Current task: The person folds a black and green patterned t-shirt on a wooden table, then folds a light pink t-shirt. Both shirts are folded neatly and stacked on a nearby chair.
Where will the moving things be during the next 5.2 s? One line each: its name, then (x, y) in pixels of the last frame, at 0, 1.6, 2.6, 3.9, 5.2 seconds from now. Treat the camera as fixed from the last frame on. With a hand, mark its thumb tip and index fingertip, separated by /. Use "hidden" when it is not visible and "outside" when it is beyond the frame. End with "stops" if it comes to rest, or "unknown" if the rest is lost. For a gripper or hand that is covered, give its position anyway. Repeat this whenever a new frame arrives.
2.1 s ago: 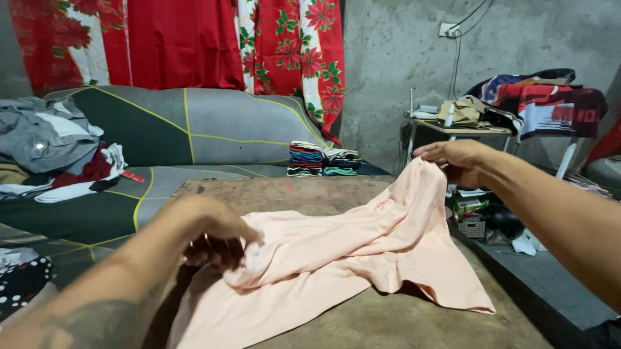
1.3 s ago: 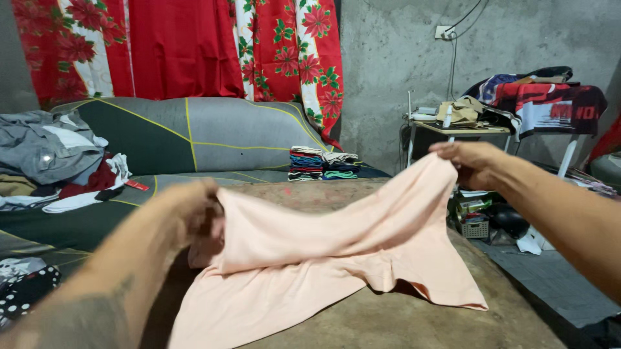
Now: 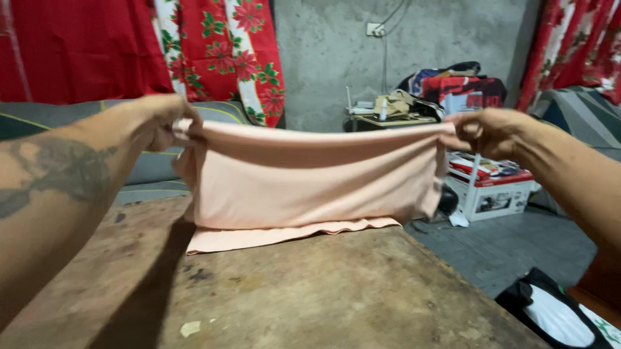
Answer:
light pink t-shirt: (312, 182) (264, 283) (198, 281) (278, 288) (270, 278)
left hand: (200, 121)/(196, 119) (224, 227)/(221, 224) outside (217, 239)/(191, 226) (145, 202)/(127, 207)

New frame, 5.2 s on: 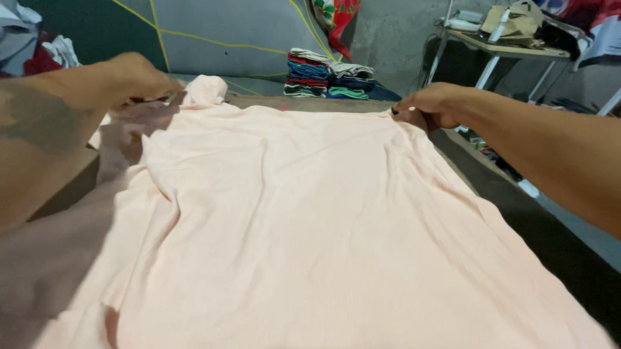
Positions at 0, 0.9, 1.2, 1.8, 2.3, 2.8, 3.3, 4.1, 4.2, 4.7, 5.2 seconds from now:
light pink t-shirt: (306, 208) (302, 202) (301, 198) (289, 197) (290, 199) (274, 191) (267, 191) (268, 205) (266, 211) (270, 183) (262, 224)
left hand: (178, 91)/(158, 93) (155, 68)/(155, 56) (170, 77)/(153, 43) (120, 126)/(98, 100) (75, 276)/(65, 251) (53, 278)/(43, 235) outside outside outside outside outside/(9, 214)
right hand: (399, 104)/(399, 113) (411, 91)/(409, 97) (407, 102)/(413, 84) (400, 127)/(404, 113) (419, 225)/(416, 214) (430, 316)/(419, 288) (466, 276)/(461, 266) (534, 300)/(524, 287) (533, 295)/(527, 289) outside/(142, 338) outside

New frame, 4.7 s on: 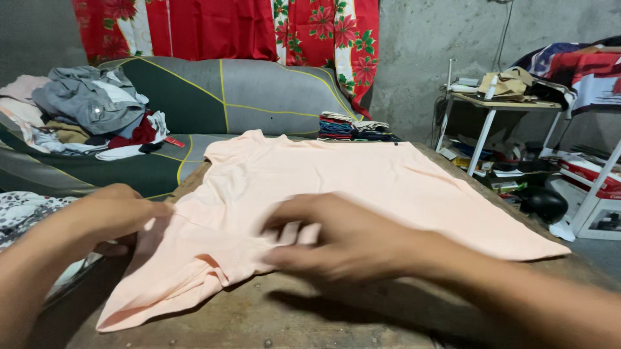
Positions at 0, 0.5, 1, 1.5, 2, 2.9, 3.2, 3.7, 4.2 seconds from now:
light pink t-shirt: (320, 189) (324, 199) (324, 200) (325, 200) (328, 203) (328, 203) (328, 203) (323, 212) (328, 205)
left hand: (168, 211)/(155, 222) (174, 190)/(174, 202) (155, 210)/(146, 211) (148, 321)/(143, 305) (127, 283)/(128, 277) (238, 263)/(224, 220) (285, 178)/(271, 168) (462, 223)/(454, 199) (521, 261)/(508, 225)
right hand: (280, 261)/(275, 236) (230, 302)/(225, 293) (206, 313)/(197, 270) (238, 298)/(223, 258) (314, 274)/(302, 265) (490, 237)/(481, 218) (461, 158)/(462, 163) (438, 154)/(439, 157) (431, 153)/(438, 152)

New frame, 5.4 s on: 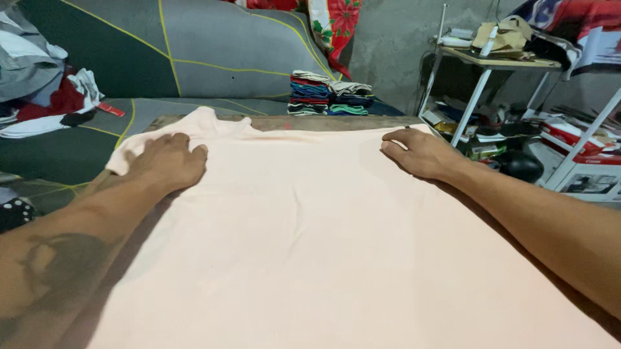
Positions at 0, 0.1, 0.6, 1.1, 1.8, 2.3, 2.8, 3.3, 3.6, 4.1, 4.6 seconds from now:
light pink t-shirt: (301, 215) (301, 215) (294, 212) (284, 215) (295, 212) (297, 222) (302, 216) (302, 214) (307, 215) (307, 215) (298, 215)
left hand: (202, 146)/(188, 141) (198, 151)/(180, 139) (168, 100)/(162, 101) (196, 115)/(177, 109) (197, 100)/(192, 93) (196, 100)/(194, 92) (247, 147)/(232, 136) (274, 133)/(276, 126) (305, 151)/(291, 135) (262, 137)/(251, 126) (170, 150)/(166, 147)
right hand: (386, 146)/(387, 142) (387, 148)/(389, 137) (330, 116)/(337, 114) (249, 116)/(258, 115) (270, 110)/(269, 95) (286, 102)/(283, 97) (348, 140)/(348, 136) (323, 139)/(325, 130) (372, 135)/(376, 131) (395, 142)/(397, 131) (405, 157)/(406, 144)

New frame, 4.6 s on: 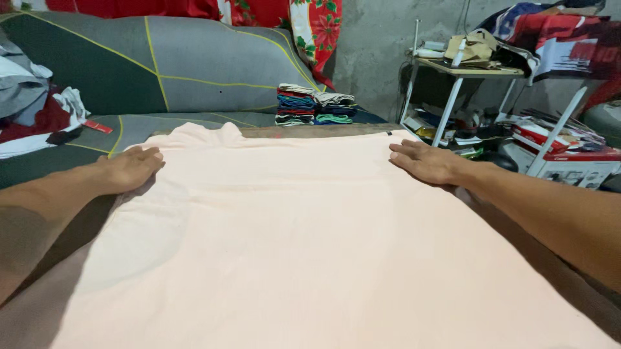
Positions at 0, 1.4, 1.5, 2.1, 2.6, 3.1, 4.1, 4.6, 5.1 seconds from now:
light pink t-shirt: (291, 218) (263, 249) (263, 249) (280, 230) (289, 214) (292, 220) (289, 178) (287, 179) (283, 182)
left hand: (161, 159)/(156, 157) outside/(78, 288) outside/(57, 309) outside (33, 332)/(56, 310) outside/(15, 251) (113, 174)/(101, 176) (110, 172)/(94, 184) (120, 239)/(107, 223)
right hand: (392, 157)/(392, 145) (261, 172)/(251, 146) (320, 183)/(312, 163) (523, 286)/(508, 253) (531, 266)/(529, 256) (542, 229)/(537, 225) (453, 170)/(458, 164) (452, 169)/(460, 161) (442, 192)/(440, 178)

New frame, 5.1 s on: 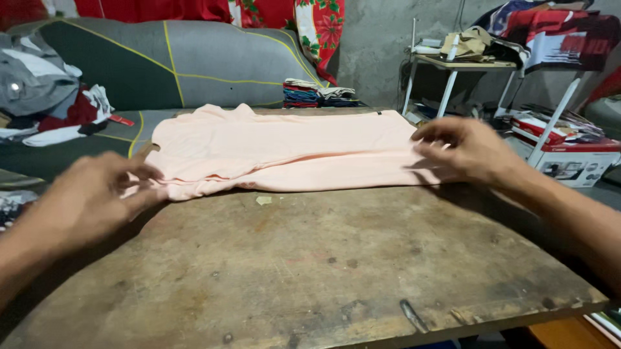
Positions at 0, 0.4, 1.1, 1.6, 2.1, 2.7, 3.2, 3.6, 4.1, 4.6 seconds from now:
light pink t-shirt: (286, 150) (285, 151) (280, 158) (283, 158) (267, 164) (277, 163) (280, 158) (287, 157) (287, 151) (290, 149)
left hand: (160, 190)/(148, 181) (150, 199)/(147, 189) (134, 188)/(140, 173) (160, 160)/(164, 160) (195, 139)/(181, 156) (140, 151)/(147, 148) (143, 213)/(138, 195) (189, 159)/(202, 148) (304, 178)/(308, 166) (317, 175)/(319, 162)
right hand: (418, 152)/(418, 144) (404, 181)/(406, 178) (375, 177)/(375, 171) (247, 172)/(245, 165) (247, 141)/(259, 149) (256, 157)/(256, 150) (324, 197)/(319, 189) (389, 160)/(386, 160) (410, 171)/(402, 154) (449, 158)/(444, 147)

